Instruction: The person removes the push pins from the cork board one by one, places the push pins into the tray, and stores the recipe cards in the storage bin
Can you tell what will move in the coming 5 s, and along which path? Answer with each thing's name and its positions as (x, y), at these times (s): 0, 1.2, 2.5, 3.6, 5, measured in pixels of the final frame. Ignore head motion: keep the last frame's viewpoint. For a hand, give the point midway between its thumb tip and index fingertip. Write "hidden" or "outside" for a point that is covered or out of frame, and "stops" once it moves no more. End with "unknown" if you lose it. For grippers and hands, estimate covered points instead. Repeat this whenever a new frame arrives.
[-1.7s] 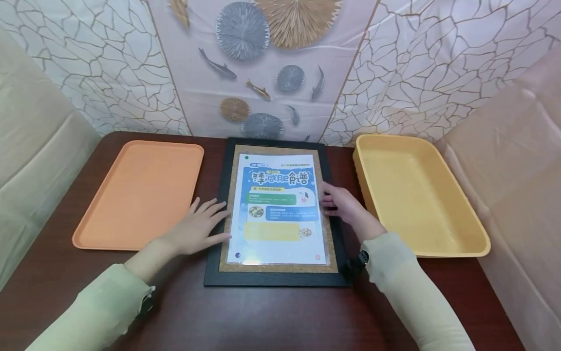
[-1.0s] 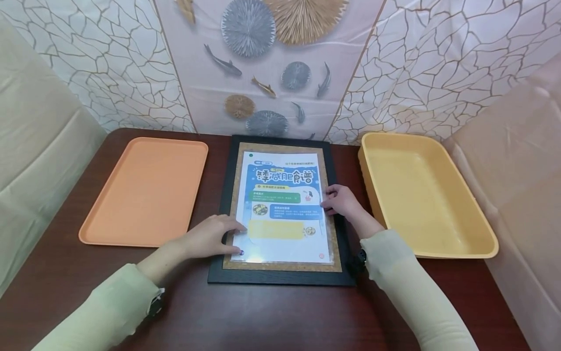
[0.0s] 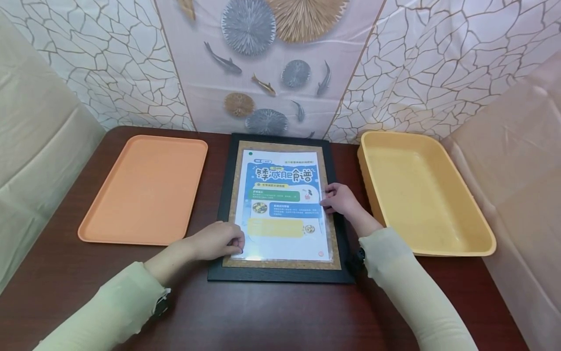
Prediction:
left hand: (248, 250) (220, 194) (188, 165) (190, 158) (321, 237)

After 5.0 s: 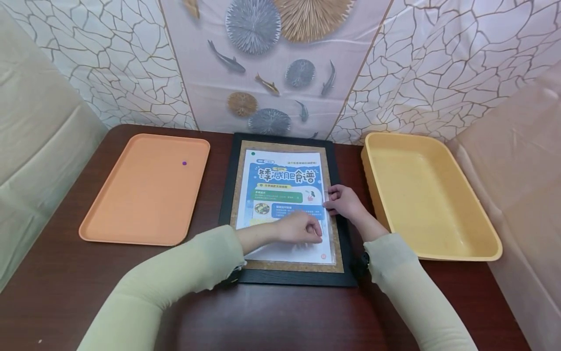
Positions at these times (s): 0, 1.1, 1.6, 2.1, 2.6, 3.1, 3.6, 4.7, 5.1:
left hand: (325, 240) (327, 255) (320, 251) (281, 212) (239, 186) (197, 177) (187, 177) (241, 148) (255, 151)

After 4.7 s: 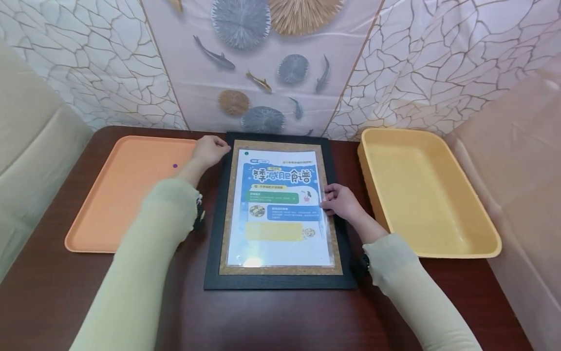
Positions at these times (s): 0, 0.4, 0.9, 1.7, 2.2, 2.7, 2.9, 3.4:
left hand: (233, 148) (249, 150) (253, 152) (251, 156) (226, 161) (204, 170) (195, 175) (183, 183)

